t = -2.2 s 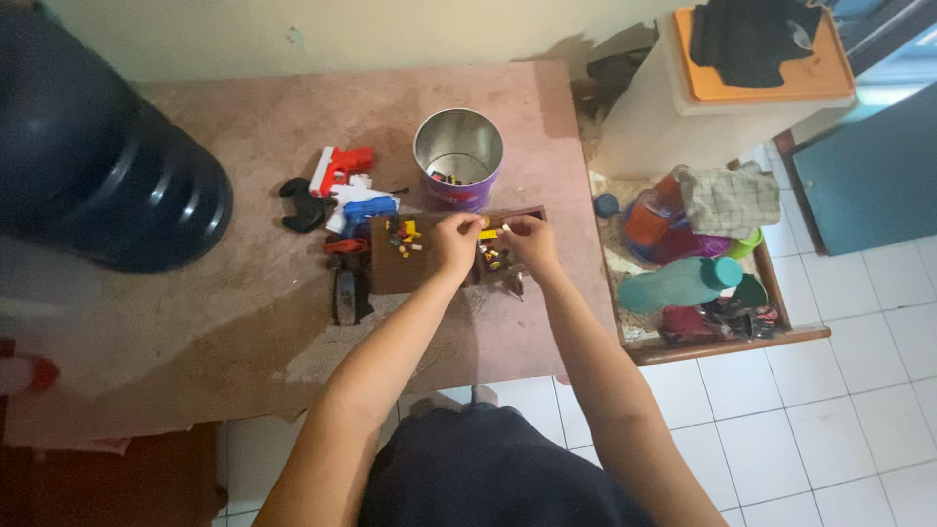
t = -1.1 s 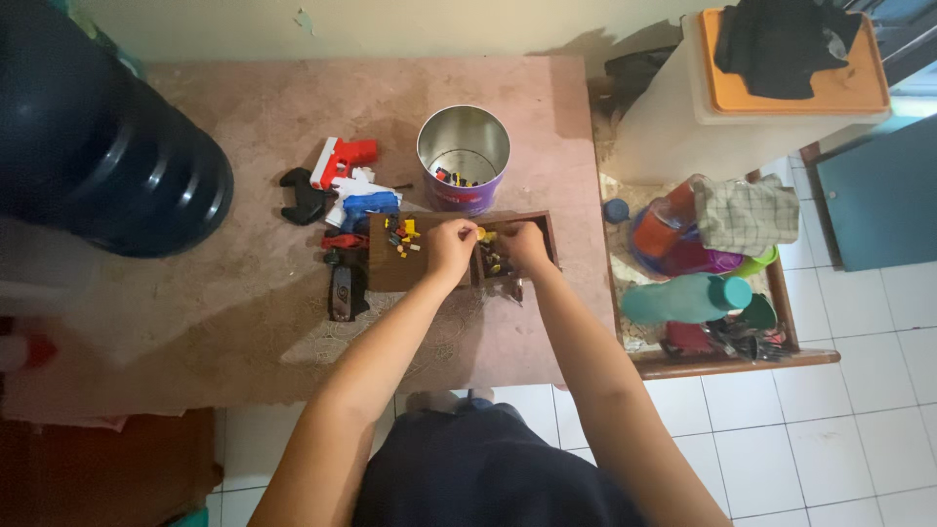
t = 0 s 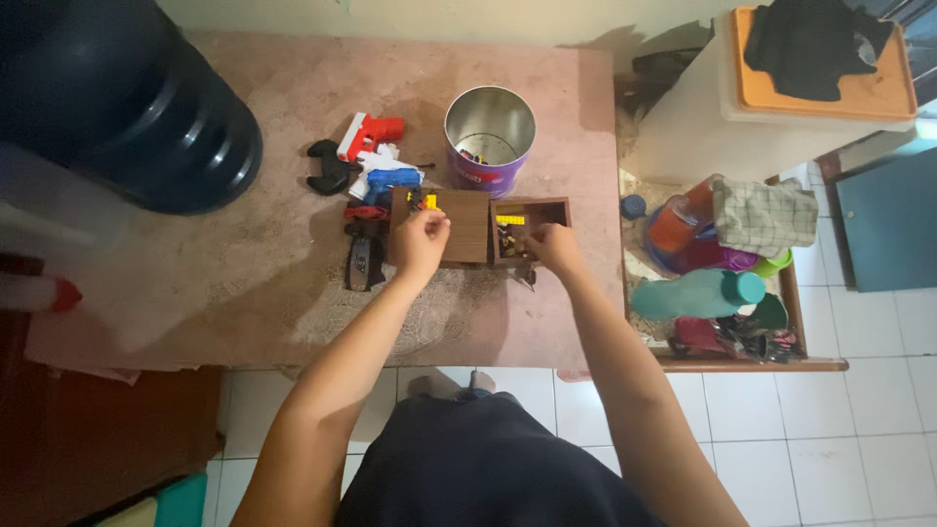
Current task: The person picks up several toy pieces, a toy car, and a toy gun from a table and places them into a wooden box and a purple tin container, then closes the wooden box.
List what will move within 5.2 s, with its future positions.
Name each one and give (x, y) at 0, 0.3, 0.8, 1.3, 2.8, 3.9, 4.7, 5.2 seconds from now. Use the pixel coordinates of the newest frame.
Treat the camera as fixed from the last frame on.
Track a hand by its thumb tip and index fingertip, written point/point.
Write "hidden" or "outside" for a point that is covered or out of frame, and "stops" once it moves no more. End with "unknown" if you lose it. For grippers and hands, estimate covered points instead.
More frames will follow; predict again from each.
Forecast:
small open wooden drawer: (530, 231) (531, 230) (557, 227) stops
left hand: (446, 222)/(442, 219) (496, 257)/(493, 252) (536, 276)/(523, 252) (496, 253)/(481, 224) (475, 248)/(467, 218) (447, 238)/(440, 217) (426, 246)/(411, 226) (480, 243)/(470, 215)
right hand: (523, 239)/(532, 237) (555, 264)/(549, 253) (578, 258)/(576, 254) (515, 240)/(519, 226) (504, 224)/(511, 224) (522, 221)/(532, 217) (440, 233)/(441, 227) (535, 230)/(540, 229)

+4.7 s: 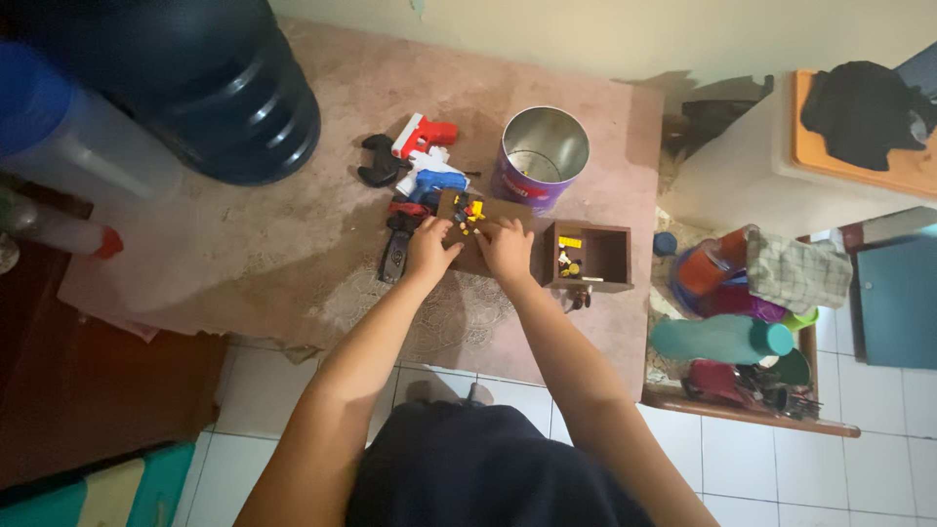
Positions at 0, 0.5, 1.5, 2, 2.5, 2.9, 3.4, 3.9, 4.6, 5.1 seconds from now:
left hand: (462, 247)/(451, 225) (517, 252)/(512, 223) (471, 234)/(465, 210) (460, 239)/(460, 209) (462, 237)/(462, 216) (462, 235)/(461, 219) (472, 237)/(455, 216) (474, 238)/(454, 214) (467, 232)/(446, 206) (467, 236)/(444, 196)
right hand: (479, 237)/(481, 231) (570, 248)/(574, 247) (555, 237)/(566, 229) (479, 225)/(478, 205) (480, 222)/(479, 213) (497, 225)/(494, 221) (564, 243)/(561, 245) (558, 257)/(553, 258) (533, 234)/(538, 230) (473, 213)/(472, 187)

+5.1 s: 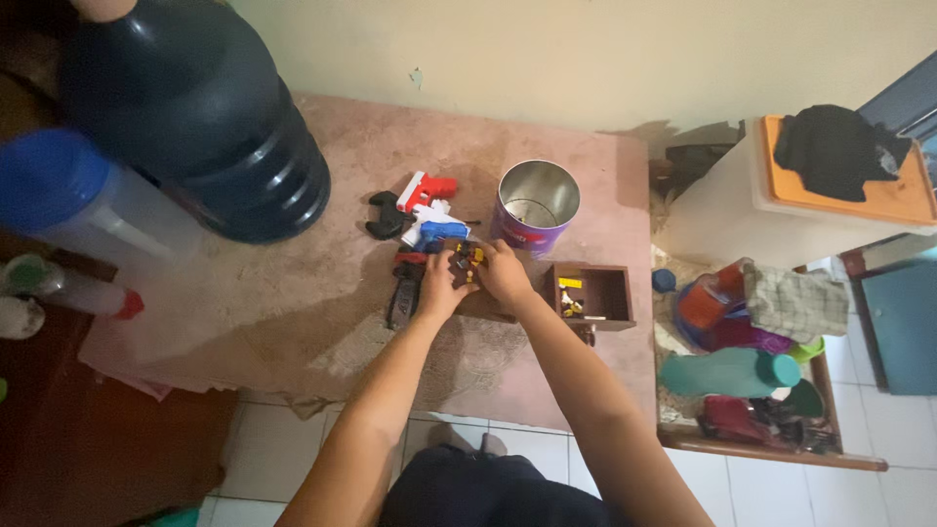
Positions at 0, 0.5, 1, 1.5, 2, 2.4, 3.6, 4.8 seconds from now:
chunky yellow toy block: (479, 255) (481, 261) (524, 265) hidden hidden hidden hidden hidden
left hand: (477, 289)/(453, 252) (479, 293)/(454, 241) (518, 273)/(505, 245) (572, 298)/(569, 271) (511, 273)/(506, 256) (458, 277)/(453, 262) stops
right hand: (482, 267)/(479, 243) (485, 266)/(479, 253) (527, 274)/(524, 254) (571, 299)/(577, 296) (566, 300)/(574, 302) (512, 267)/(510, 261) (511, 267)/(514, 263) (517, 254)/(519, 251)

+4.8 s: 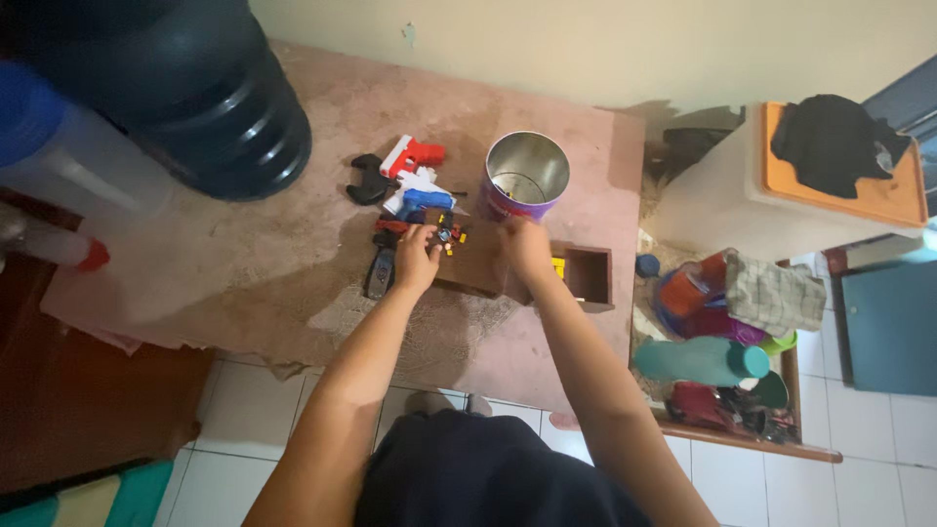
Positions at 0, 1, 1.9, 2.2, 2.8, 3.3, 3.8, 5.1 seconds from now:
right hand: (500, 229)/(503, 225) (437, 223)/(439, 215) (566, 254)/(569, 251) (562, 265)/(567, 260) (544, 254)/(553, 255) (506, 228)/(510, 221) (453, 237)/(445, 224) (494, 236)/(494, 230)

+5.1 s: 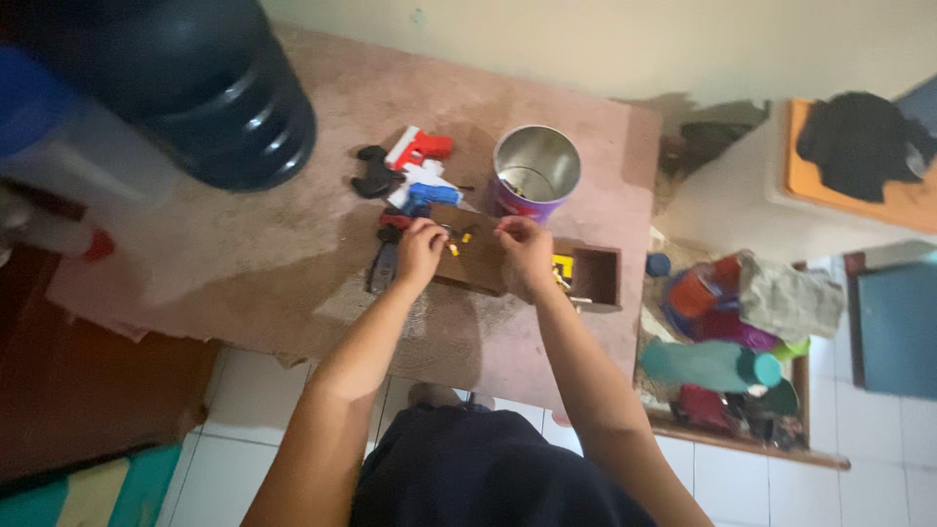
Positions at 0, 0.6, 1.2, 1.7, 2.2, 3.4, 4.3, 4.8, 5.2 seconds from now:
left hand: (445, 237)/(442, 232) (530, 247)/(529, 244) (506, 237)/(505, 233) (431, 225)/(426, 224) (427, 232)/(424, 230) (492, 234)/(488, 232) (551, 289)/(549, 291) (545, 272)/(546, 262) (465, 254)/(464, 228)
right hand: (500, 234)/(500, 228) (556, 259)/(561, 257) (556, 255)/(564, 255) (481, 235)/(483, 216) (474, 237)/(472, 228) (554, 237)/(556, 239) (551, 269)/(563, 271) (557, 265)/(564, 269) (517, 242)/(521, 241)

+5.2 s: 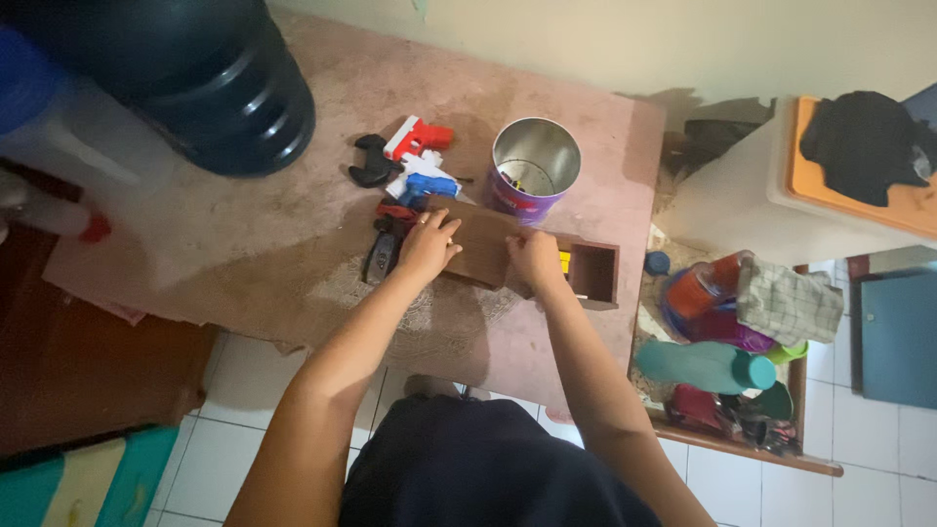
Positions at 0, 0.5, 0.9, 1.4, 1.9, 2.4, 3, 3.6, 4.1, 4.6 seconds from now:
small yellow and orange toy piece: (444, 237) (440, 233) (437, 229) (430, 219) (516, 231) (572, 257) hidden hidden hidden hidden
left hand: (458, 248)/(457, 221) (446, 237)/(448, 234) (449, 231)/(446, 223) (434, 218)/(429, 212) (517, 239)/(516, 231) (565, 273)/(568, 270) (556, 282)/(556, 283) (562, 279)/(556, 280) (539, 290)/(537, 280) (439, 295)/(429, 284)
right hand: (510, 237)/(515, 236) (494, 252)/(503, 248) (485, 253)/(492, 248) (442, 243)/(444, 240) (525, 229)/(516, 223) (574, 266)/(568, 258) (566, 268)/(564, 270) (565, 262)/(566, 264) (560, 259)/(561, 262) (498, 296)/(496, 289)

